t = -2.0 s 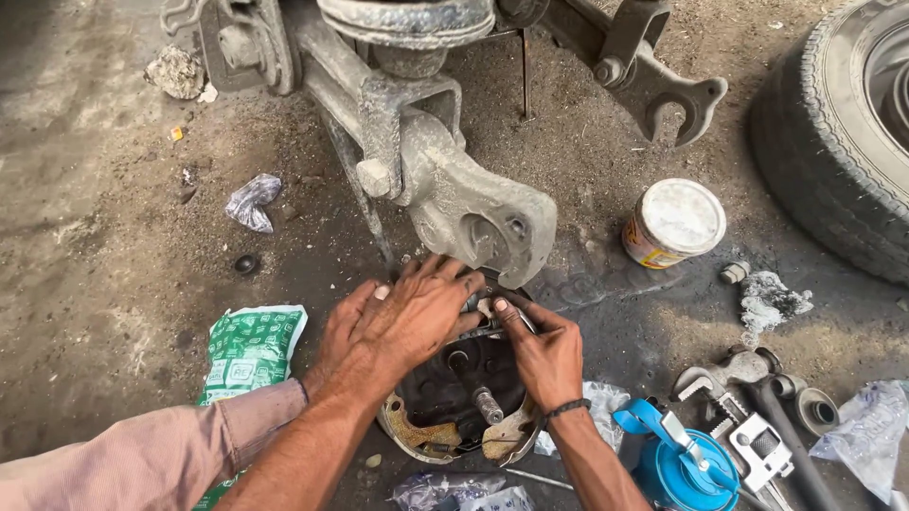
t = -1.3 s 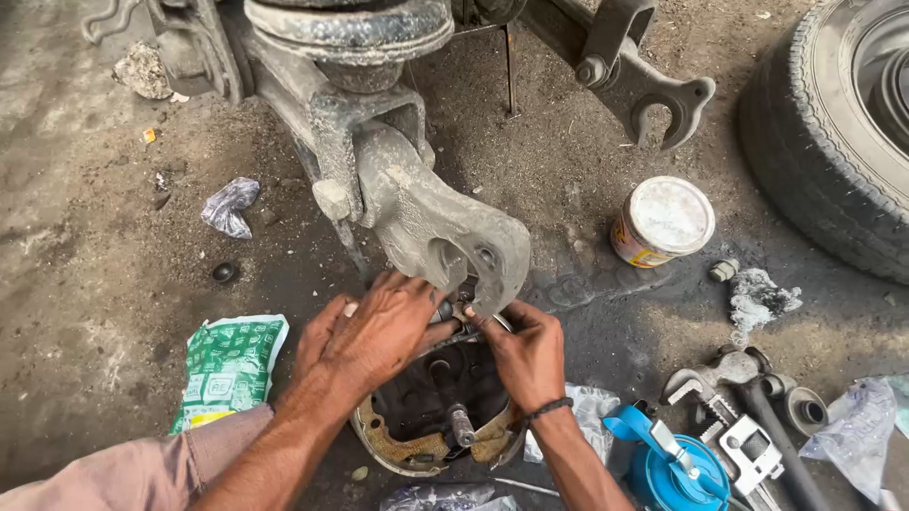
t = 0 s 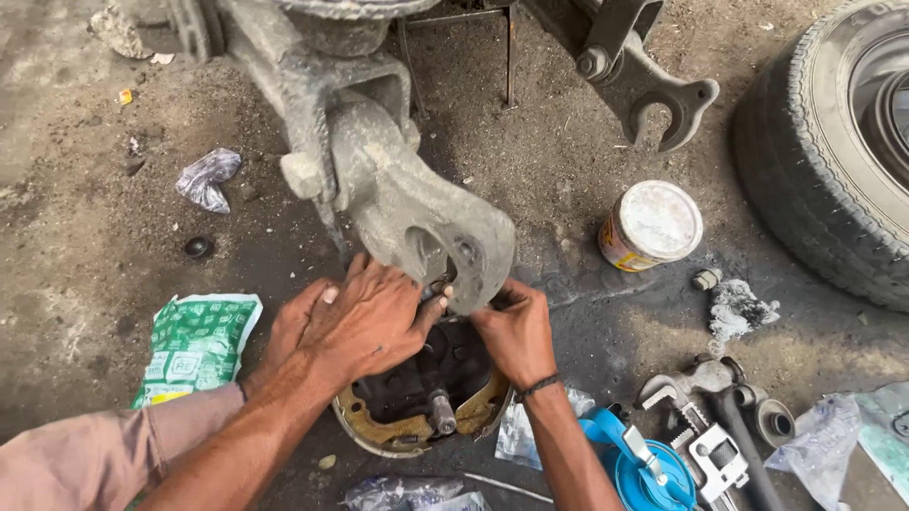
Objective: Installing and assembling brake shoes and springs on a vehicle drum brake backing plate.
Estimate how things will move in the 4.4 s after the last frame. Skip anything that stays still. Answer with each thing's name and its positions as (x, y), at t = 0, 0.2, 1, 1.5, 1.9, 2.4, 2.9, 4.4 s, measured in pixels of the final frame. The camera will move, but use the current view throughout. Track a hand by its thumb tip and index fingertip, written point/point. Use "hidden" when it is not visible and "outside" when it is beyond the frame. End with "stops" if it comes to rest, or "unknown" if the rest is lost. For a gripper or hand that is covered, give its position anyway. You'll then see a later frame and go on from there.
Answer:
left hand: (441, 305)/(415, 291) (437, 298)/(419, 271) stops
right hand: (465, 301)/(468, 291) (492, 288)/(478, 287) (449, 439)/(507, 389) (475, 437)/(489, 451) (453, 437)/(440, 442) (454, 436)/(446, 435) (459, 429)/(448, 424) (463, 429)/(440, 436)

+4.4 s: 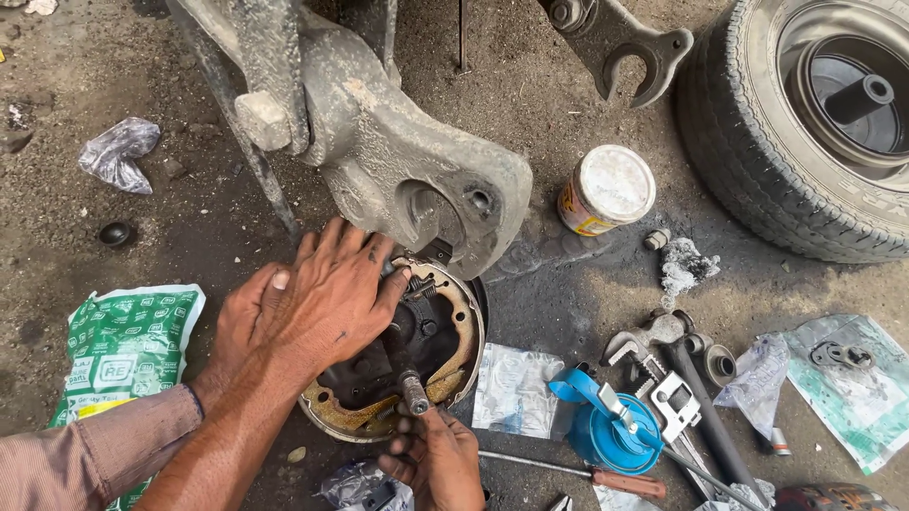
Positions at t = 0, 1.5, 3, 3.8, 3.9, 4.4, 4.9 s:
left hand: (401, 277)/(380, 244) (404, 276)/(381, 247) (398, 274)/(379, 229) (463, 340)/(455, 287) (466, 331)/(447, 286) (477, 331)/(453, 291) (481, 336)/(453, 289)
right hand: (428, 401)/(405, 410) (451, 410)/(477, 365) (455, 393)/(494, 300) (458, 394)/(487, 305) (462, 395)/(488, 305) (471, 386)/(483, 315) (469, 381)/(471, 320)

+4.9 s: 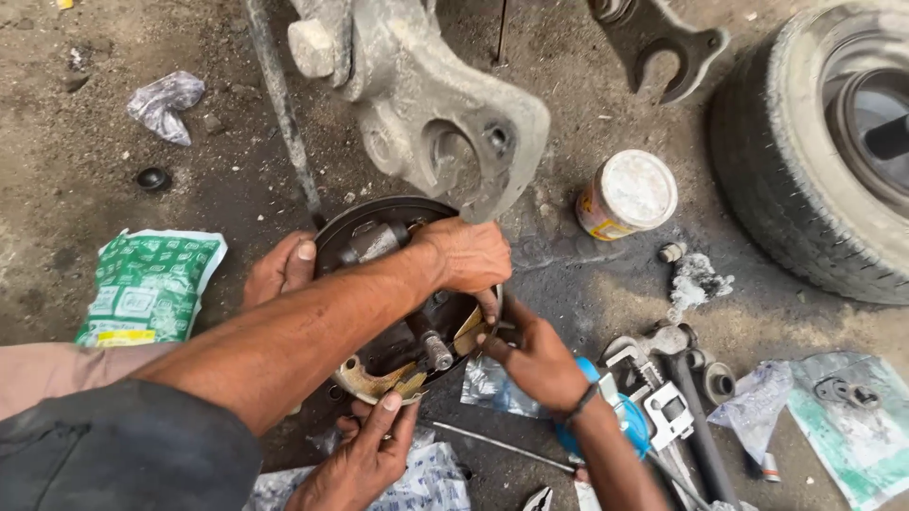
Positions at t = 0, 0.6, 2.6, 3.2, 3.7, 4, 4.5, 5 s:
drum brake backing plate assembly: (406, 301) (411, 294) (390, 289) (395, 285) (394, 285) (399, 289) (396, 285) (394, 281)
long screwdriver with reddish handle: (547, 460) (547, 460) (513, 467) (513, 461) (502, 466) (524, 467) (512, 468) (508, 467)
left hand: (491, 314)/(469, 266) (492, 303)/(467, 264) (482, 320)/(454, 259) (489, 318)/(461, 259) (489, 316)/(457, 258) (490, 318)/(460, 259) (489, 316)/(459, 259) (318, 386)/(412, 383)
right hand: (475, 351)/(483, 296) (481, 338)/(501, 313) outside/(541, 489) outside/(539, 479) outside/(523, 475) outside/(551, 494) outside/(529, 478) outside/(526, 471)

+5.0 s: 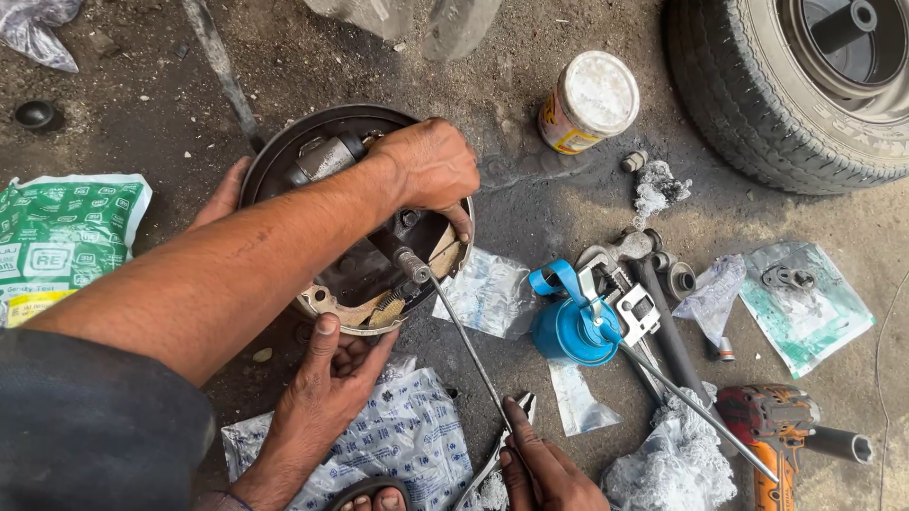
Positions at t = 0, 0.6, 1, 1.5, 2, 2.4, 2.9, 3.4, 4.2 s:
drum brake backing plate assembly: (357, 219) (355, 226) (349, 227) (352, 225) (347, 224) (343, 230) (347, 232) (348, 234) (349, 244)
curved tan brake shoe: (453, 224) (457, 236) (454, 239) (455, 238) (450, 237) (447, 246) (445, 245) (450, 249) (439, 254)
long screwdriver with reddish handle: (494, 395) (511, 326) (520, 300) (491, 453) (436, 405) (483, 397) (456, 406) (446, 371) (427, 389)
left hand: (284, 338)/(388, 325) (257, 309)/(377, 328) (247, 318)/(374, 329) (258, 303)/(377, 316) (251, 309)/(370, 324) (249, 321)/(375, 331) (252, 311)/(370, 325) (258, 322)/(368, 339) (228, 335)/(375, 345)
right hand: (502, 445)/(512, 397) (541, 383)/(515, 339) (558, 331)/(527, 306) (546, 509)/(534, 477) (424, 445)/(421, 426) (484, 412)/(501, 398) (459, 448)/(462, 435) (448, 406)/(463, 389) (407, 413)/(392, 432)

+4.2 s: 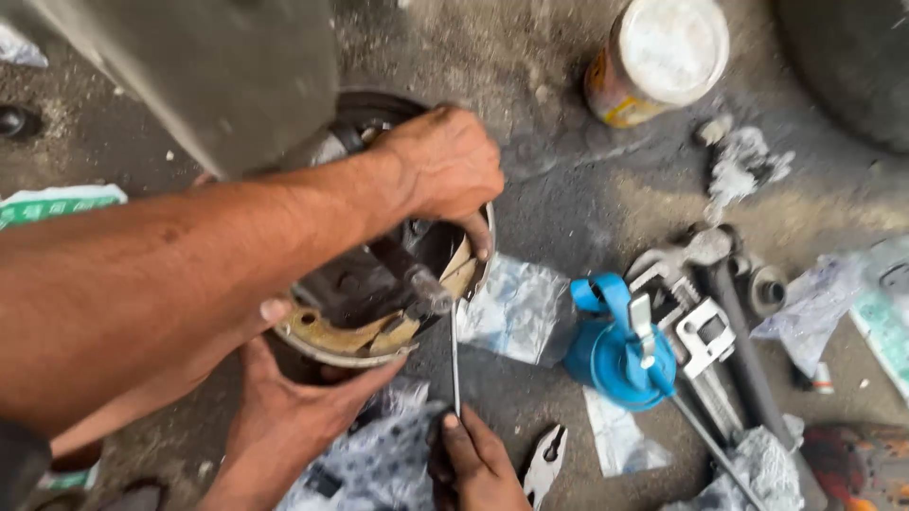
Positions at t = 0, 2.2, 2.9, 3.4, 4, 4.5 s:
drum brake backing plate assembly: (362, 230) (367, 222) (333, 240) (355, 238) (364, 237) (349, 209)
long screwdriver with reddish handle: (457, 397) outside stops
left hand: (233, 339)/(396, 348) (261, 310)/(376, 309) (415, 319)/(440, 305) (547, 211)/(499, 211) (538, 214)/(523, 210) (518, 209)/(499, 206)
right hand: (436, 421)/(420, 441) (472, 278)/(492, 241) (477, 267)/(491, 241) (544, 217)/(521, 222) (564, 242)/(530, 259) unknown

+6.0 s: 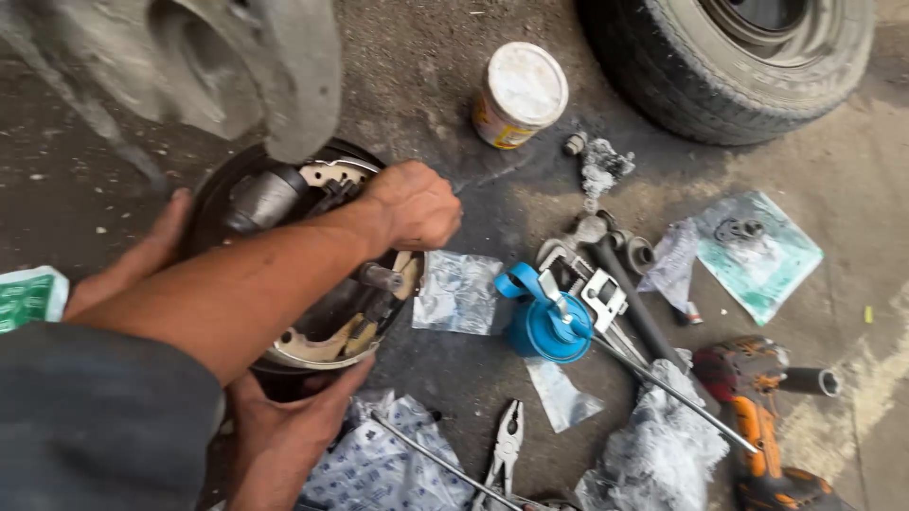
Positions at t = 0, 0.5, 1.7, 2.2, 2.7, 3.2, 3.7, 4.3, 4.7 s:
drum brake backing plate assembly: (305, 255) (316, 257) (303, 266) (306, 262) (320, 256) (293, 219) (333, 252) (332, 256) (329, 249)
curved tan brake shoe: (411, 244) (421, 254) (417, 262) (417, 258) (431, 248) (414, 220) (437, 246) (434, 247) (433, 238)
white cotton rag strip: hidden (632, 466) (468, 327) (470, 327) (539, 469) stops
left hand: (444, 223)/(424, 227) (465, 228)/(440, 228) (479, 247)/(428, 245) (473, 232)/(425, 232) (483, 224)/(433, 225) (465, 202)/(408, 206) (484, 220)/(442, 222) (479, 224)/(435, 226) (476, 220)/(435, 223)

